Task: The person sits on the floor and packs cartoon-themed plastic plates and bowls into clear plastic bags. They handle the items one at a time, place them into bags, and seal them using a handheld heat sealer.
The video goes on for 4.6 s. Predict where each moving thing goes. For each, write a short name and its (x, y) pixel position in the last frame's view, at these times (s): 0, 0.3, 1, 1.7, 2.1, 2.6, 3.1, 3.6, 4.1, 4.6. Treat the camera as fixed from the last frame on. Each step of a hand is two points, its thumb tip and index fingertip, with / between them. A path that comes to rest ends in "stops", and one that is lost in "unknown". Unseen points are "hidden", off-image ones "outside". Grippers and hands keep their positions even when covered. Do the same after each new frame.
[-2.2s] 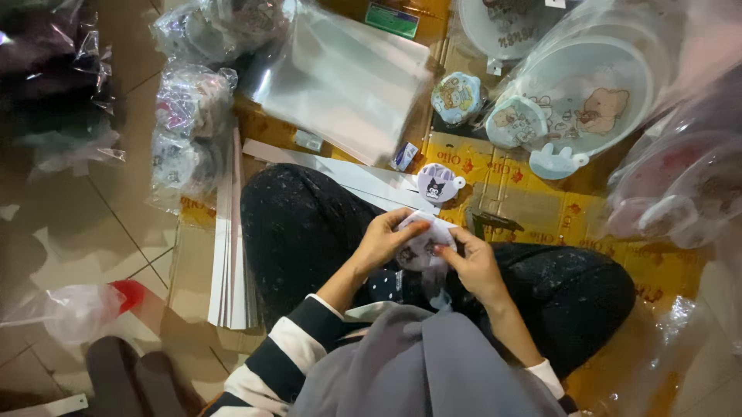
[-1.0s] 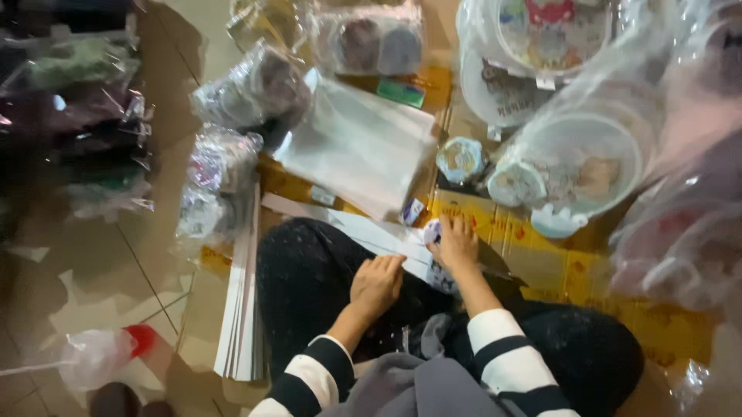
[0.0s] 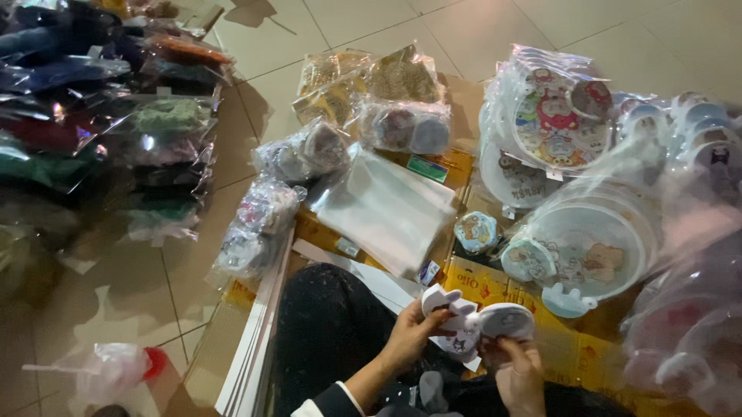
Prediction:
purple cartoon folding fan: (481, 315) (469, 310) (464, 329) (468, 349) (476, 370) (479, 397) (460, 314) (545, 338) (560, 350) (543, 345)
left hand: (448, 316)/(454, 299) (442, 312)/(441, 294) (435, 327)/(437, 307) (415, 303)/(419, 272) (439, 307)/(444, 302) (451, 313)/(453, 320) (406, 277)/(398, 278) (417, 271)/(405, 255) (396, 263)/(395, 259) (394, 250)/(386, 252)
right hand: (501, 343)/(500, 330) (514, 332)/(512, 322) (507, 320)/(505, 316) (505, 323)/(503, 315) (475, 324)/(474, 319) (467, 329)/(466, 326) (506, 350)/(500, 326) (595, 387)/(603, 360) (606, 402)/(616, 382) (579, 386)/(586, 367)

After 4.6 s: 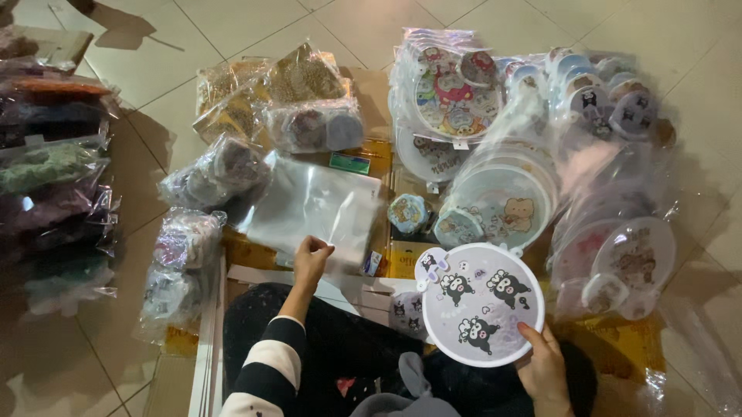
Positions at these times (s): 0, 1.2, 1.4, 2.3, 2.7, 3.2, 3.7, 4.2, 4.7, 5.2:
purple cartoon folding fan: (481, 305) (509, 295) (454, 316) (441, 334) (453, 310) (441, 312) (442, 311) (418, 309) (401, 306) (385, 304)
large clear plastic bag: (319, 211) (354, 252) (358, 265) (385, 281) (403, 275) (392, 300) (412, 313) (415, 312) (421, 322) (408, 320)
left hand: (332, 251)/(324, 256) (334, 271)/(344, 270) (342, 280)/(358, 262) (371, 309)/(377, 268) (393, 349)/(412, 302) (426, 346)/(434, 335) (440, 345)/(438, 299) (447, 332)/(445, 266) (475, 358)/(478, 285) (502, 411)/(515, 333)
right hand: (521, 331)/(524, 312) (567, 355)/(561, 333) (537, 362)/(516, 346) (495, 372)/(467, 367) (493, 345)/(458, 341) (505, 356)/(461, 341) (497, 337)/(492, 304) (467, 327)/(451, 317) (488, 328)/(468, 320) (474, 334)/(465, 311)

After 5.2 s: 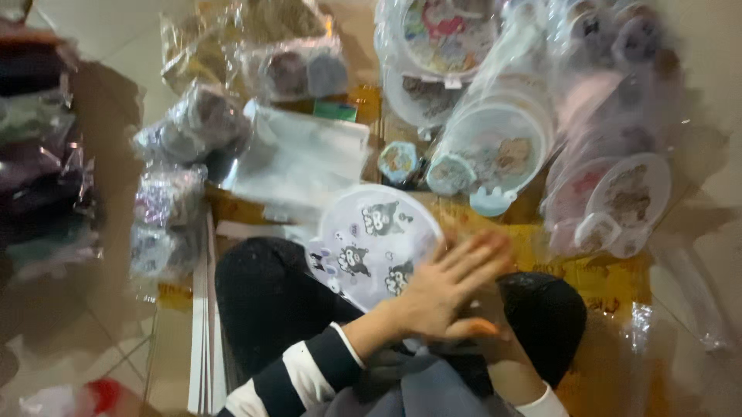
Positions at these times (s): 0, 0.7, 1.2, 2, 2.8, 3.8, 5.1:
purple cartoon folding fan: (377, 247) (409, 264) (418, 229) (264, 210) (299, 215) (347, 217) (418, 244)
small purple cartoon pouch: (407, 262) (407, 262) (407, 262) (407, 262) (410, 253) (399, 235) (372, 195)
large clear plastic bag: (400, 261) (399, 270) (418, 252) (282, 227) (307, 232) (346, 232) (421, 246)
left hand: (494, 338)/(508, 264) (349, 226)/(331, 217) (359, 238)/(358, 231) (224, 245)/(228, 233) (255, 241)/(259, 233) (300, 238)/(292, 229) (391, 267)/(379, 259)
right hand: (466, 272)/(458, 251) (470, 274)/(454, 250) (481, 263)/(494, 228) (426, 250)/(427, 239) (420, 260)/(424, 244) (427, 283)/(425, 238) (388, 271)/(387, 226)

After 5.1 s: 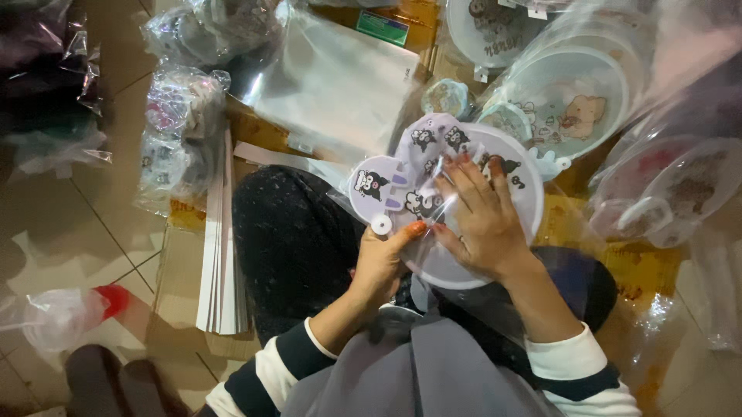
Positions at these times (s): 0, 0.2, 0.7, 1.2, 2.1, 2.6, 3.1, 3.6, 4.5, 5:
purple cartoon folding fan: (466, 206) (461, 210) (461, 216) (453, 249) (436, 187) (560, 164) (563, 119) (551, 115) stops
small purple cartoon pouch: (432, 142) (436, 140) (431, 140) (415, 176) (365, 184) (494, 158) (498, 138) (490, 144) stops
large clear plastic bag: (470, 208) (466, 210) (458, 214) (448, 242) (424, 185) (556, 157) (559, 115) (549, 111) stops
light blue folded cartoon fan: (446, 98) (446, 98) (446, 98) (446, 98) (446, 98) (446, 98) (446, 98) (446, 98) (435, 109) (420, 128)
small clear plastic wrapper: (446, 98) (446, 98) (446, 98) (446, 98) (446, 98) (446, 98) (446, 98) (446, 98) (435, 109) (420, 128)
left hand: (430, 225)/(416, 214) (430, 229)/(419, 218) (443, 245)/(430, 229) (358, 175)/(381, 166) (346, 190)/(378, 186) (382, 234)/(385, 218) (384, 237)/(387, 225) (386, 238)/(386, 233) (388, 239)/(386, 239) (390, 234)/(389, 233)
right hand: (429, 230)/(436, 181) (423, 227)/(436, 166) (433, 226)/(440, 171) (420, 273)/(417, 208) (456, 236)/(459, 215) (588, 212)/(601, 211) (596, 149)/(610, 143) (505, 169)/(508, 154) (440, 125)/(463, 109) (440, 151)/(439, 144)

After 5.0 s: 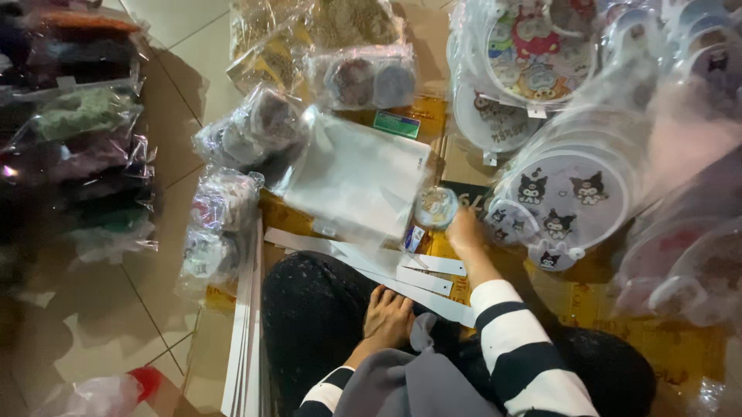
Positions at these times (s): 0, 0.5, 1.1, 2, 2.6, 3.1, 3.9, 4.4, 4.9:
light blue folded cartoon fan: (436, 207) (453, 259) (431, 322) (439, 348) (439, 331) (413, 308) (434, 295) (437, 279) (438, 274)
small clear plastic wrapper: (436, 207) (454, 260) (432, 327) (441, 359) (443, 344) (417, 319) (389, 321) (396, 308) (402, 317)
left hand: (411, 314)/(410, 313) (416, 316)/(413, 283) (437, 325)/(431, 301) (426, 322)/(435, 314) (412, 313)/(422, 303) (380, 295)/(387, 286) (363, 288)/(391, 282) (349, 287)/(367, 266) (386, 298)/(381, 266)
right hand: (457, 225)/(455, 218) (468, 273)/(467, 269) (466, 324)/(469, 315) (475, 340)/(465, 330) (497, 307)/(494, 301) (485, 315)/(469, 284) (459, 317)/(458, 305) (472, 314)/(444, 291) (430, 344)/(430, 334)

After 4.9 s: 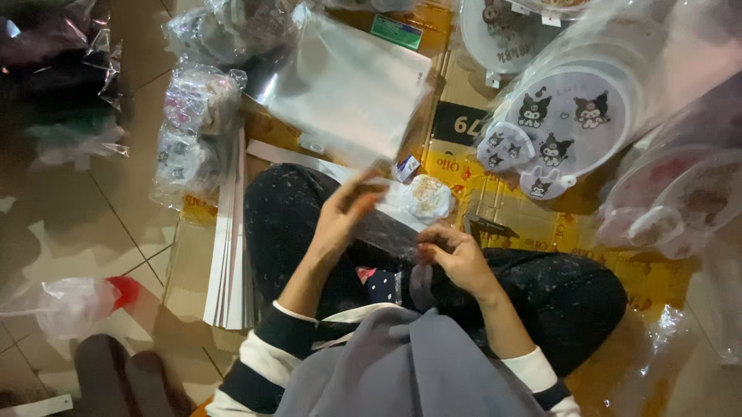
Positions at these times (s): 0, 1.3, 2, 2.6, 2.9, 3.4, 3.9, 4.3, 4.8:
small clear plastic wrapper: (392, 222) (412, 208) (413, 210) (421, 213) (420, 216) (417, 220) (421, 240) (429, 245) (429, 241)
left hand: (377, 203)/(372, 174) (384, 200)/(387, 211) (385, 217)/(398, 190) (391, 217)/(407, 204) (409, 222)/(408, 199) (394, 201)/(396, 197) (414, 213)/(417, 213) (428, 234)/(426, 222) (416, 223)/(426, 220)
right hand: (417, 256)/(417, 247) (452, 228)/(446, 222) (442, 235)/(438, 234) (460, 215)/(458, 215) (457, 219)/(454, 215) (443, 231)/(451, 219) (426, 240)/(429, 235) (438, 230)/(444, 226) (444, 240)/(439, 240)

